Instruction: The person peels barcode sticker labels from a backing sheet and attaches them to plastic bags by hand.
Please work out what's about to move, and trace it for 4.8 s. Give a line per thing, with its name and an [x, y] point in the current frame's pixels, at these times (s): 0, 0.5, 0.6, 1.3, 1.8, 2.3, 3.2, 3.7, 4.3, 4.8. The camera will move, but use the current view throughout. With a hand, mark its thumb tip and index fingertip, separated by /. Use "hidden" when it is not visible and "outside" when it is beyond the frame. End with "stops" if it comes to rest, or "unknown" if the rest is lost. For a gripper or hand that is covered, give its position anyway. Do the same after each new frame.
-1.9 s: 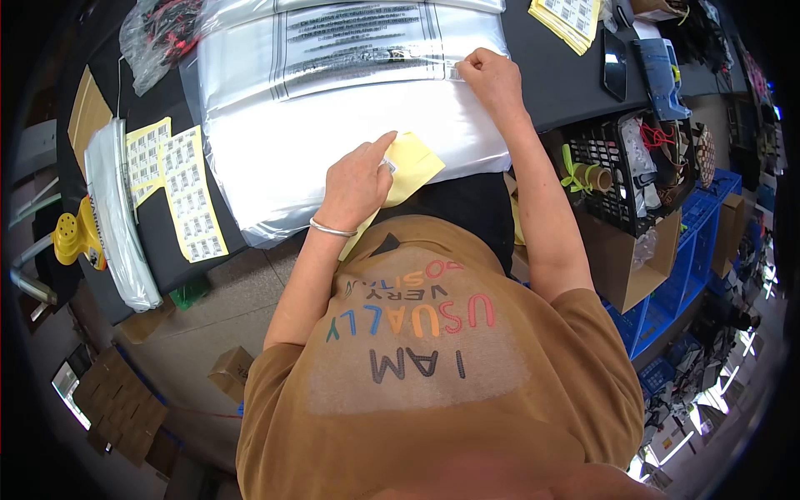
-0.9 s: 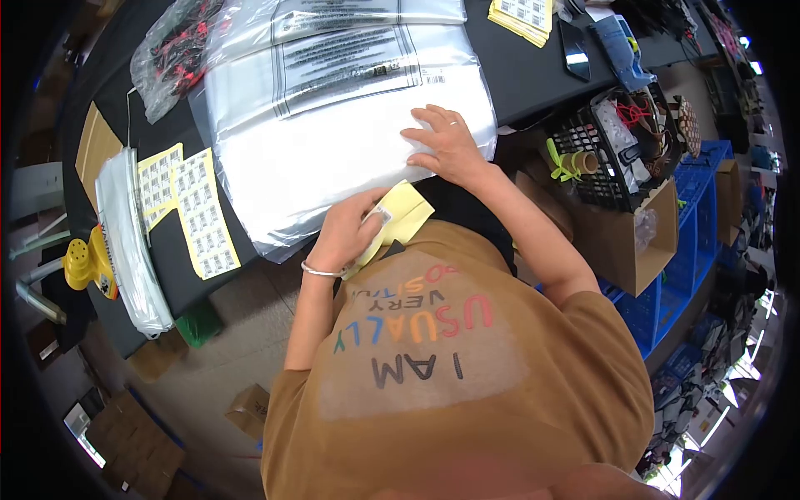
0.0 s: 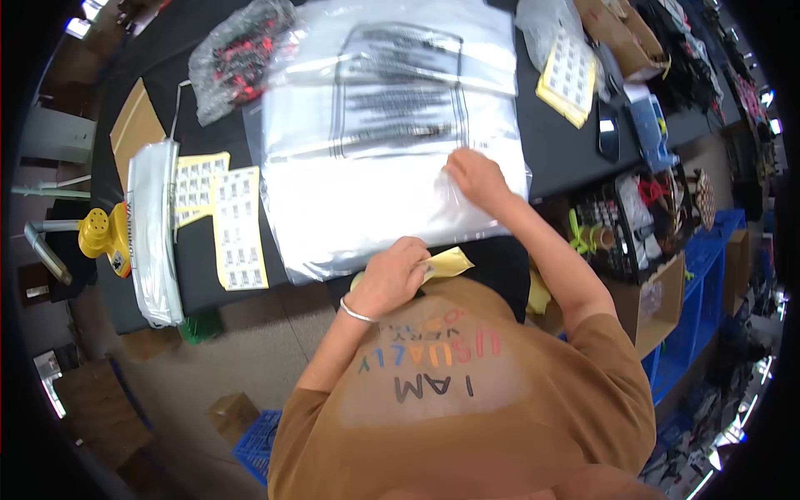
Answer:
yellow barcode label backing strip: [431, 266] [423, 237] [425, 233] [424, 236] [407, 256] [405, 280] [408, 274] [423, 262] [416, 265] [415, 265]
clear plastic bag with printed warning: [395, 144] [404, 50] [413, 43] [405, 52] stops
left hand: [423, 268]/[427, 259] [414, 240]/[414, 231] [411, 234]/[411, 228] [409, 227]/[405, 224] outside outside outside outside/[529, 497] outside/[580, 496] outside
right hand: [446, 168]/[454, 168] outside outside/[478, 0] [431, 228]/[431, 195] [427, 240]/[432, 230] [426, 273]/[430, 261] [426, 267]/[429, 256] [443, 255]/[446, 245] [434, 262]/[438, 253] [435, 261]/[437, 250]

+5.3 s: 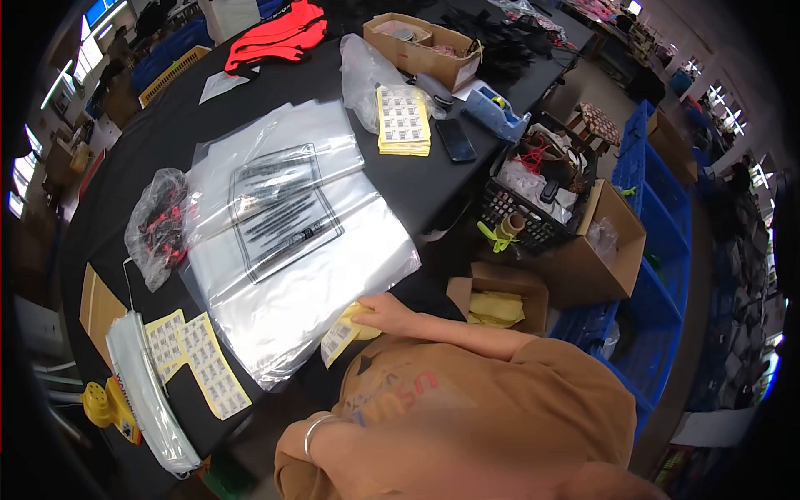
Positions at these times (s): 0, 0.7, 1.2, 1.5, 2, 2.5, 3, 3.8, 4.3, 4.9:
yellow barcode label backing strip: [344, 332] [344, 324] [352, 328] [358, 324] [341, 284] [343, 310] [360, 309] [447, 319] [404, 332] [391, 342]
left hand: outside/[364, 460] [272, 473]/[248, 441] outside/[588, 478] [502, 489]/[559, 464] [327, 296]/[300, 266] [343, 285]/[342, 272] [352, 277]/[352, 272] [452, 289]/[456, 285] [407, 295]/[411, 288] [398, 303]/[402, 299]
right hand: [356, 320]/[361, 316] [356, 298]/[356, 297] [367, 299]/[365, 300] [373, 301]/[370, 300] [363, 248]/[354, 249] [361, 263]/[358, 251] [362, 276]/[368, 272] [466, 292]/[469, 293] [415, 292]/[423, 291] [401, 305]/[404, 300]

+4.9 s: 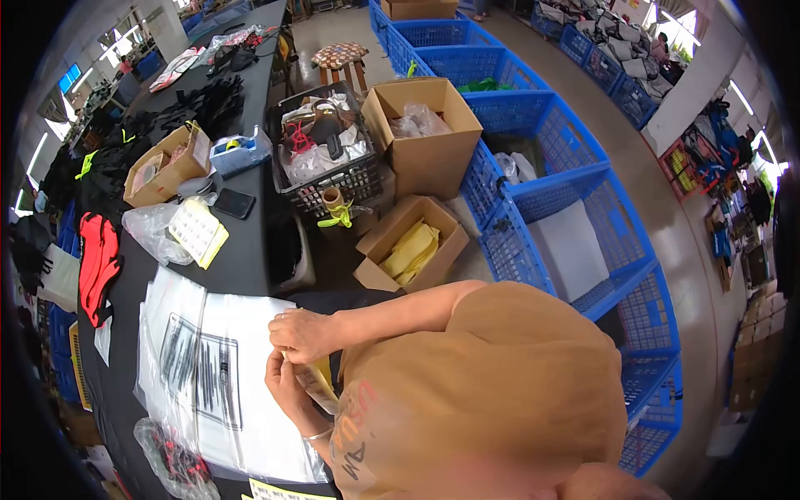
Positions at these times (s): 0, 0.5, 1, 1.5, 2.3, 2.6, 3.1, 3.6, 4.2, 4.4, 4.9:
yellow barcode label backing strip: [315, 379] [315, 416] [324, 438] [319, 427] [295, 375] [296, 376] [291, 366] [299, 369] stops
small white barcode sticker: hidden hidden hidden [282, 404] hidden hidden hidden hidden [230, 303] stops
left hand: [286, 353]/[290, 347] [286, 381]/[293, 374] [298, 418]/[303, 413] [298, 403]/[304, 401] [284, 372]/[280, 372] [284, 371]/[281, 373] [284, 372]/[282, 373] [282, 373]/[281, 377] stops
right hand: [289, 352]/[289, 347] [300, 396]/[289, 408] [307, 432]/[300, 438] [305, 419]/[301, 421] [232, 329]/[231, 327] [233, 329]/[232, 327] [239, 339]/[238, 330] [232, 326]/[229, 323] stops

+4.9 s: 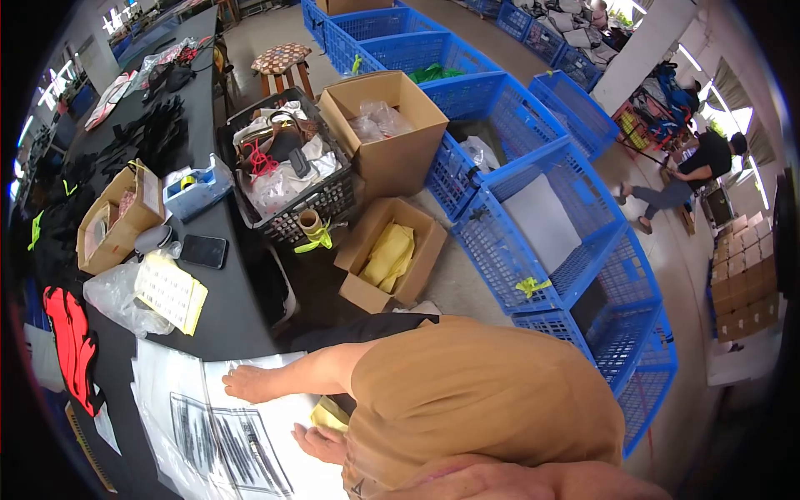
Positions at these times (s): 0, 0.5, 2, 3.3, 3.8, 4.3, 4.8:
yellow barcode label backing strip: [329, 415] [330, 416] [346, 446] [382, 459] [376, 452] [357, 447] [330, 449]
clear plastic bag with printed warning: [260, 452] [260, 452] [260, 452] [260, 452] [270, 457] [268, 456] [219, 444]
left hand: [316, 428]/[319, 433] [316, 429]/[317, 432] [327, 453]/[325, 452] [391, 473]/[386, 468] [386, 467]/[381, 462] [363, 458]/[358, 458] [340, 459]/[335, 462]
right hand: [243, 396]/[240, 393] [251, 411]/[236, 395] [334, 449]/[327, 440] [317, 431]/[305, 433] [314, 433]/[306, 430] [286, 434]/[290, 423] [159, 421]/[157, 408]

